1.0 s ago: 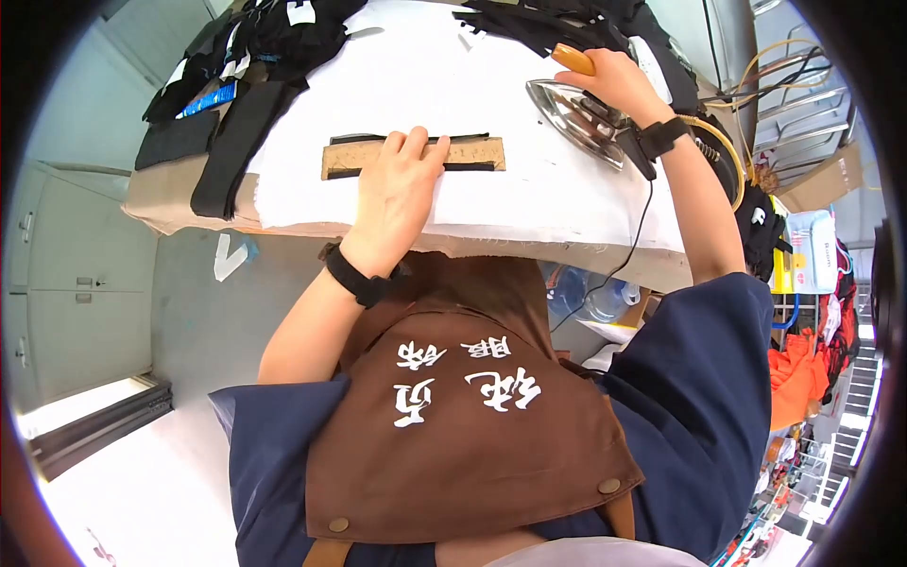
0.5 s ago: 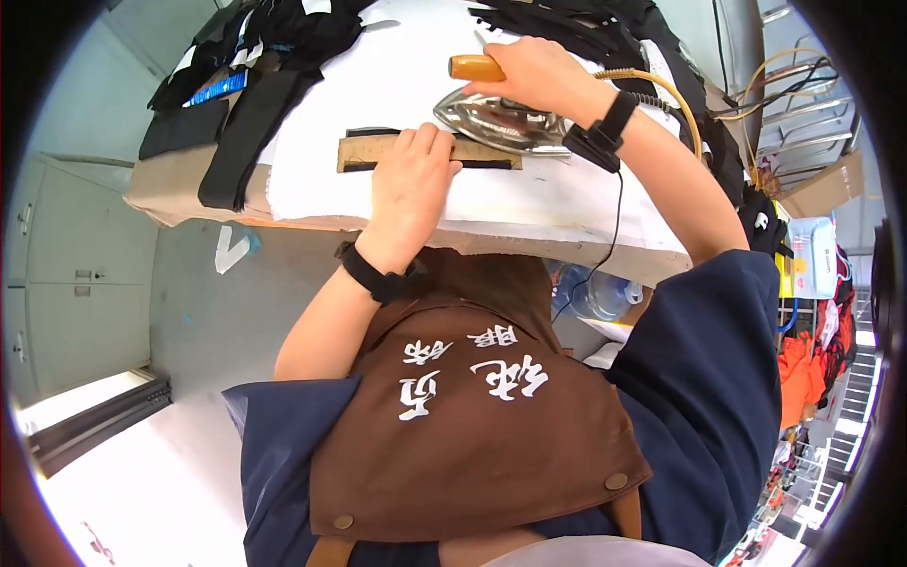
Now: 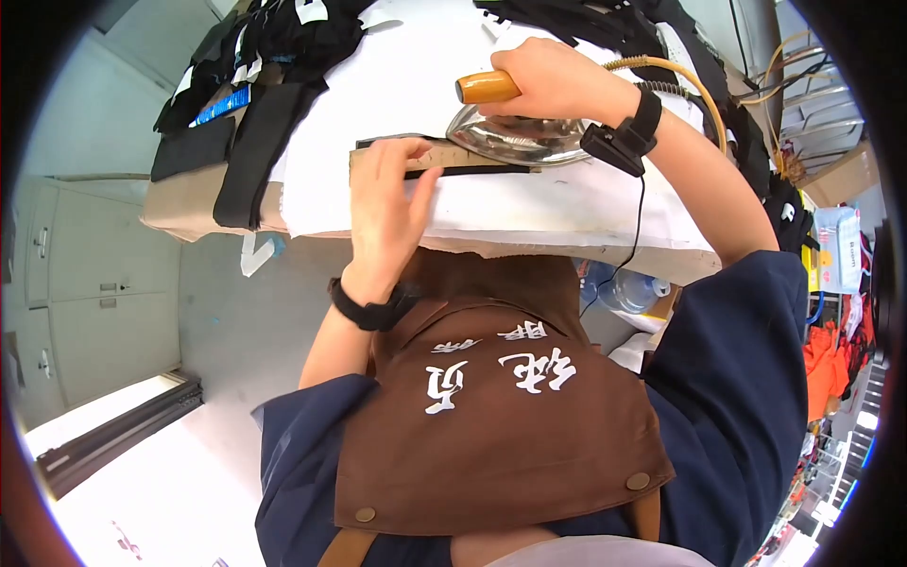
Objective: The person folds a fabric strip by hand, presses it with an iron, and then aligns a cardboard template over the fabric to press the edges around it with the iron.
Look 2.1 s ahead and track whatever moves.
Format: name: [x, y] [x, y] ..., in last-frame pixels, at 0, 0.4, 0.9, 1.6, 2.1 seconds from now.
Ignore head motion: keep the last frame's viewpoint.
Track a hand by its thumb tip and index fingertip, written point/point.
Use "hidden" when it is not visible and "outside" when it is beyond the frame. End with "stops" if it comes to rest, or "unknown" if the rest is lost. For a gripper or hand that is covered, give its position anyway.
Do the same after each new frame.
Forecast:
steel steam iron with wooden handle: [519, 129] [516, 127] [517, 129] [477, 71] [448, 102]
left hand: [434, 174]/[424, 146] [438, 170]/[432, 128] [291, 265]/[298, 257] [413, 199]/[407, 177] [417, 209]/[409, 184]
right hand: [483, 106]/[508, 79] [483, 103]/[504, 85] [497, 101]/[506, 77] [436, 44]/[469, 27] [420, 76]/[417, 53]

